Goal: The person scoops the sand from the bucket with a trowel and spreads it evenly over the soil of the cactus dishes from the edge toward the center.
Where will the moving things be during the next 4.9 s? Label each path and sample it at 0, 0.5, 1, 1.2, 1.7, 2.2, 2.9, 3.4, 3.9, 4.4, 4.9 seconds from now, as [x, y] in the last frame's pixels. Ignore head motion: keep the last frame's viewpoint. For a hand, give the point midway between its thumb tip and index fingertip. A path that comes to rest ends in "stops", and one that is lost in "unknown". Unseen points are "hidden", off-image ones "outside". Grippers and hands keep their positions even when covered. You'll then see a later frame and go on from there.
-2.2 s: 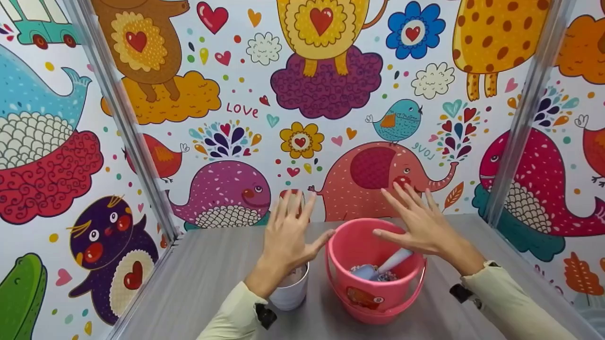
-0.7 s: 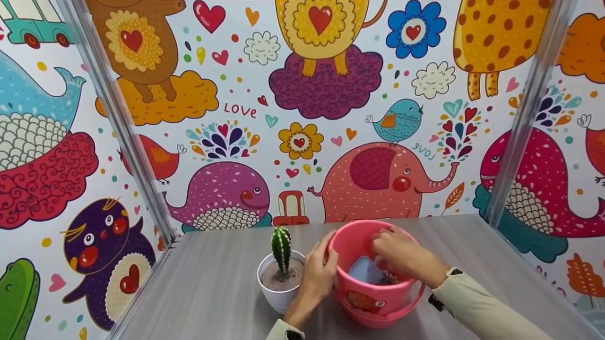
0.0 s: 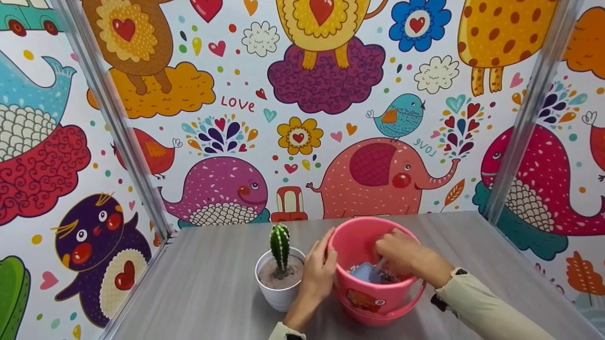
light blue plastic trowel: [372, 270] [377, 273] [371, 271] [369, 267] [368, 254] [375, 250] [375, 245] [367, 241] [350, 236] [335, 240] [327, 239]
left hand: [334, 241] [333, 240] [333, 240] [333, 240] [333, 241] [333, 240] [332, 235] [297, 224] [268, 234] [279, 262] [279, 268]
right hand: [378, 272] [379, 282] [376, 274] [375, 270] [380, 257] [388, 254] [388, 250] [379, 246] [363, 242] [349, 243] [338, 242]

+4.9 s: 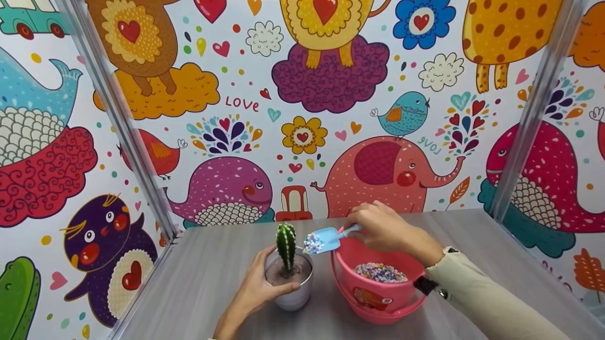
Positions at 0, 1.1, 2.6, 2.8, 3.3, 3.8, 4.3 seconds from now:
light blue plastic trowel: [334, 238] [325, 236] [319, 238] [319, 237] [333, 227] [370, 230] [384, 242]
left hand: [286, 267] [286, 269] [286, 269] [286, 269] [286, 269] [285, 269] [271, 241]
right hand: [345, 241] [338, 235] [331, 232] [331, 231] [348, 230] [386, 235] [397, 243]

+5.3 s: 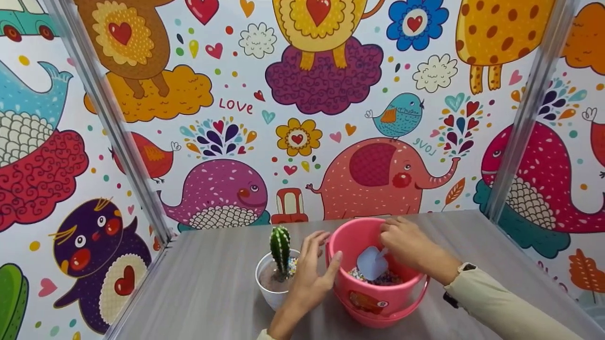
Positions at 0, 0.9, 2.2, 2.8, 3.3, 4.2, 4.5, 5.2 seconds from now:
light blue plastic trowel: [376, 260] [374, 264] [374, 272] [371, 266] [370, 256] [372, 244] [366, 243] [355, 238]
left hand: [337, 247] [337, 251] [336, 250] [336, 250] [336, 251] [336, 250] [338, 250] [276, 238]
right hand: [383, 252] [382, 261] [379, 274] [381, 267] [381, 259] [384, 249] [380, 247] [370, 242]

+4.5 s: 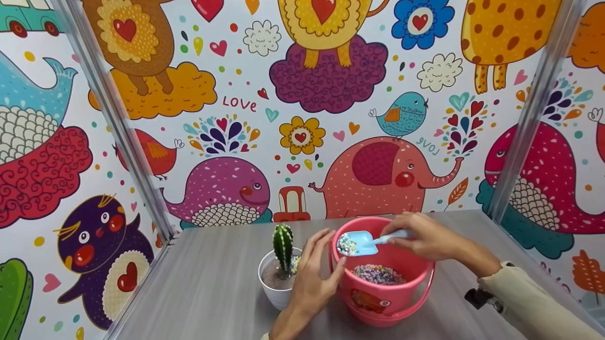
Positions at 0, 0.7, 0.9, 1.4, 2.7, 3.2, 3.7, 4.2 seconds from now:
light blue plastic trowel: [370, 242] [358, 237] [354, 236] [340, 236] [326, 241] stops
left hand: [341, 248] [279, 235] [276, 247] [282, 269] [280, 275] stops
right hand: [383, 246] [374, 241] [369, 239] [354, 237] [339, 241] [337, 241] [334, 238] [334, 235]

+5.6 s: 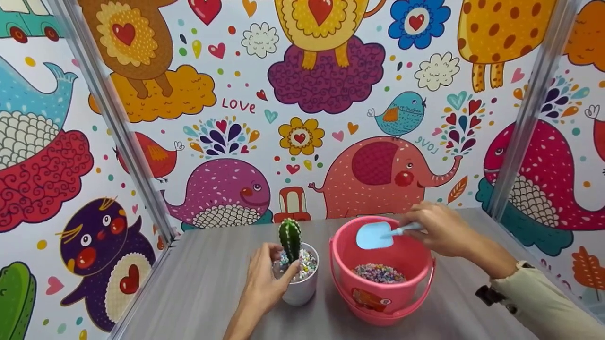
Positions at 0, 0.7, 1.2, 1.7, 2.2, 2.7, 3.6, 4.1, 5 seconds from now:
light blue plastic trowel: [386, 234] [384, 255] [384, 261] [381, 266] [379, 270] [373, 266] [376, 256] [378, 252] [376, 241]
left hand: [292, 259] [340, 253] stops
right hand: [401, 238] [393, 250] [388, 254] [388, 262] [386, 272] [383, 266] [388, 257] [392, 255] [390, 244]

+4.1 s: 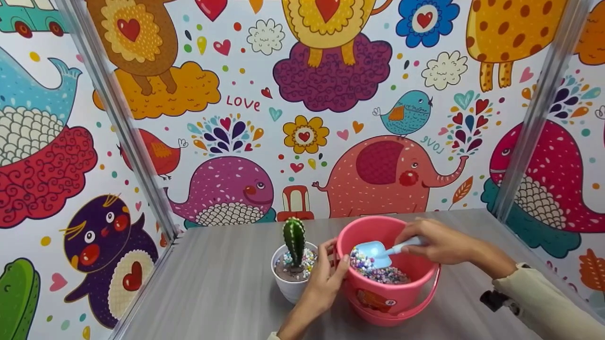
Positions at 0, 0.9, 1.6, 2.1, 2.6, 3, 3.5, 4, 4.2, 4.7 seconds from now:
light blue plastic trowel: [383, 252] [381, 241] [362, 235] [347, 236] [339, 235] [337, 234] [336, 234] stops
left hand: [343, 251] [342, 252] [284, 247] [292, 264] [293, 269] stops
right hand: [397, 255] [396, 245] [378, 240] [363, 239] [354, 238] [350, 235] stops

